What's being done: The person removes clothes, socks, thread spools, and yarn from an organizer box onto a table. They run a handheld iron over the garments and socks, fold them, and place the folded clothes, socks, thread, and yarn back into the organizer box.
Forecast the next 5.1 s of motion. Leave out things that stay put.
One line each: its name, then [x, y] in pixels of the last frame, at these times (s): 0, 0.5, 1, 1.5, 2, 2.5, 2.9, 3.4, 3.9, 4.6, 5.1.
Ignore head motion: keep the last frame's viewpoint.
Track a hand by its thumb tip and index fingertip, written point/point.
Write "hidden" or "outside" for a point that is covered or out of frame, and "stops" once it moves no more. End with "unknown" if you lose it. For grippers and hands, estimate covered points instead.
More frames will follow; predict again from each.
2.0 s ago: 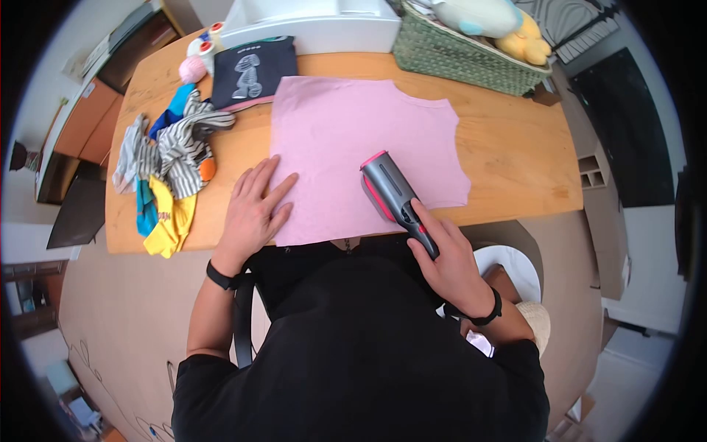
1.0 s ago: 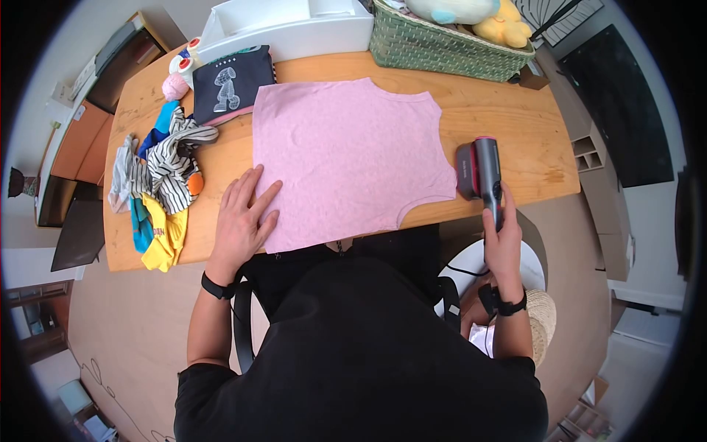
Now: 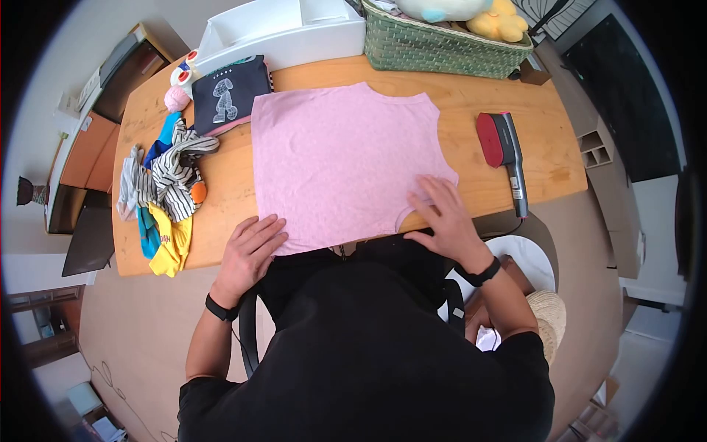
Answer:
pink sleeveless shirt: [347, 165] [350, 179] [347, 173] [347, 158] [346, 160] [343, 159] [345, 158] [350, 159] [345, 164] stops
left hand: [275, 254]/[286, 233] [270, 263]/[282, 250] [265, 240]/[273, 233] [271, 194]/[258, 173] [265, 212]/[254, 192] [269, 179]/[264, 171] [265, 189]/[257, 174] [260, 226]/[265, 212] [310, 262]/[295, 199] unknown
right hand: [415, 226]/[415, 190] [422, 232]/[413, 219] [422, 219]/[417, 210] [437, 191]/[440, 181] [445, 190]/[449, 180] [388, 170]/[394, 164] [416, 169]/[420, 160] [451, 187]/[459, 175] [388, 229]/[389, 182] [371, 225]/[376, 164] [384, 167]/[385, 160]

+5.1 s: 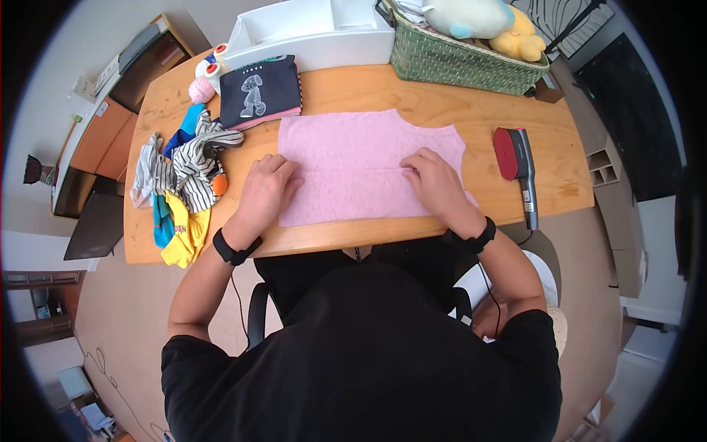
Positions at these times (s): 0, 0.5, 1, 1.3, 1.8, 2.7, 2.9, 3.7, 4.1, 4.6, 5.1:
pink sleeveless shirt: [368, 168] [367, 168] [367, 168] [369, 168] [368, 181] [375, 189] [375, 189] [372, 187] [378, 187] [376, 188] [397, 173]
left hand: [298, 183]/[297, 170] [307, 197]/[311, 167] [311, 235]/[308, 185] [312, 120]/[313, 115] [304, 154]/[306, 152] [289, 200]/[289, 196] [285, 200]/[287, 194] [290, 169]/[286, 160] [322, 207]/[318, 159] [303, 193]/[303, 149] [355, 112]/[353, 110]
right hand: [407, 173]/[408, 167] [392, 194]/[396, 165] [401, 202]/[397, 169] [390, 119]/[387, 105] [407, 153]/[410, 147] [457, 167]/[451, 158] [461, 174]/[455, 166] [455, 158]/[456, 149] [445, 167]/[446, 143] [445, 176]/[443, 151] [468, 215]/[467, 192]

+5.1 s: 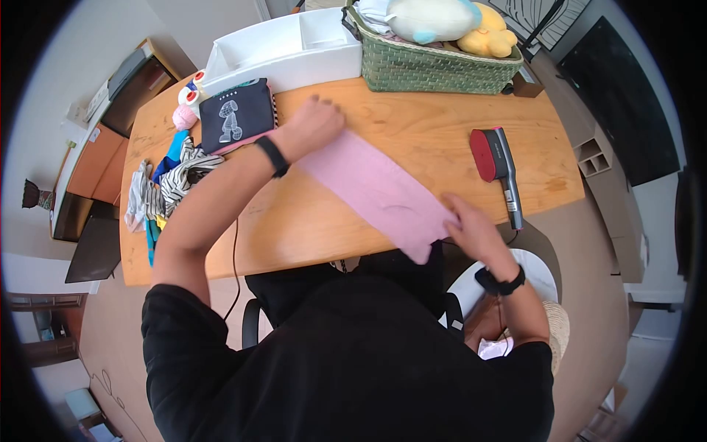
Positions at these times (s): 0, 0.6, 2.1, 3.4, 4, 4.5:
pink sleeveless shirt: [370, 186] [368, 177] [356, 187] [354, 211] [351, 172] [354, 176]
left hand: [328, 129]/[326, 127] [366, 254]/[390, 224] [339, 251]/[330, 210] [331, 249]/[342, 225] [325, 185]/[314, 182] [329, 181]/[325, 184]
right hand: [446, 221]/[444, 198] [435, 242]/[410, 224] [392, 232]/[397, 199] [396, 246]/[373, 227] [385, 179]/[391, 175] [385, 163]/[390, 175]

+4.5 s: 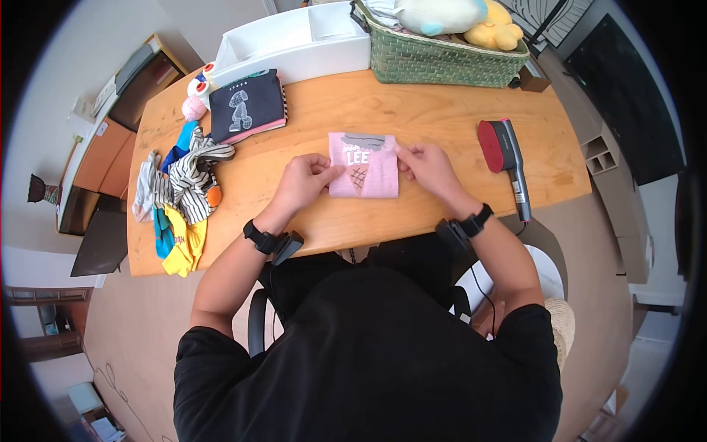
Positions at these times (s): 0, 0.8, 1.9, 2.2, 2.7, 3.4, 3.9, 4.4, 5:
pink sleeveless shirt: [363, 165] [364, 166] [365, 177] [352, 180] [368, 181] [253, 123] [239, 102] stops
left hand: [338, 169]/[335, 173] [373, 201]/[362, 132] [361, 179]/[366, 161] [352, 182]/[353, 159] [368, 182]/[382, 154] [246, 111]/[249, 111] [227, 101]/[214, 94] [263, 135]/[235, 87] [181, 146]/[165, 129]
right hand: [394, 152]/[400, 165] [363, 182]/[374, 133] [387, 181]/[406, 158] [369, 185]/[379, 169] [386, 186]/[392, 175] [275, 107]/[276, 105] [259, 83]/[270, 70] [247, 114]/[240, 87] [281, 150]/[276, 115]

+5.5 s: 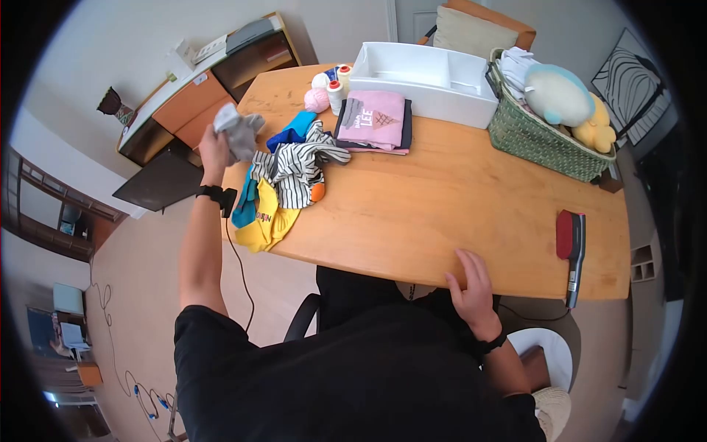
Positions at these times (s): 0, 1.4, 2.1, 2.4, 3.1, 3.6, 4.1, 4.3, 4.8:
light grey sleeveless shirt: [237, 133] [495, 256] [467, 283] [467, 280] [444, 304] [437, 268] [431, 242] stops
left hand: [224, 131]/[221, 127] [478, 294]/[473, 252] [476, 271]/[484, 264] [442, 299]/[449, 284] [373, 292]/[369, 279] [380, 239]/[378, 230] [378, 180]/[378, 181] stops
right hand: [448, 274]/[460, 251] [520, 240]/[525, 242] [479, 273]/[497, 247] [479, 298]/[482, 281] [521, 312]/[528, 304] [504, 254]/[508, 251] [503, 237]/[510, 236] [511, 221]/[513, 224] [506, 236]/[509, 225]

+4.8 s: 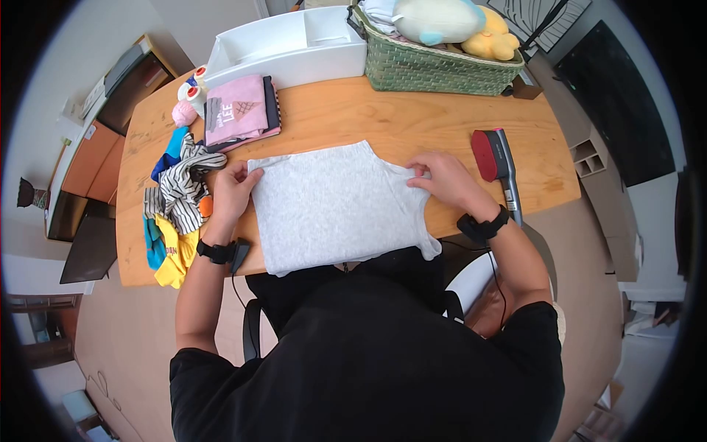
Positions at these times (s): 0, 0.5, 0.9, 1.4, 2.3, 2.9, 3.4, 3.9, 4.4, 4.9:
grey and red handheld iron: [497, 166] [497, 166] [497, 166] [497, 166] [497, 166] [497, 166] [497, 166] [497, 160] [389, 170] [279, 166]
left hand: [260, 170]/[260, 172] [262, 166]/[261, 167] [265, 161]/[263, 161] [271, 163]/[267, 157] [328, 237]/[307, 184] [327, 253]/[300, 194] [311, 209]/[289, 154] [284, 207]/[262, 155] [275, 199]/[264, 155] [274, 194]/[265, 154]
right hand: [414, 179]/[414, 166] [422, 148]/[421, 136] [422, 152]/[430, 141] [398, 146]/[403, 131] [363, 216]/[364, 166] [388, 217]/[395, 169] [404, 197]/[404, 155] [507, 194]/[517, 172] [404, 218]/[412, 152] [296, 204]/[285, 155]

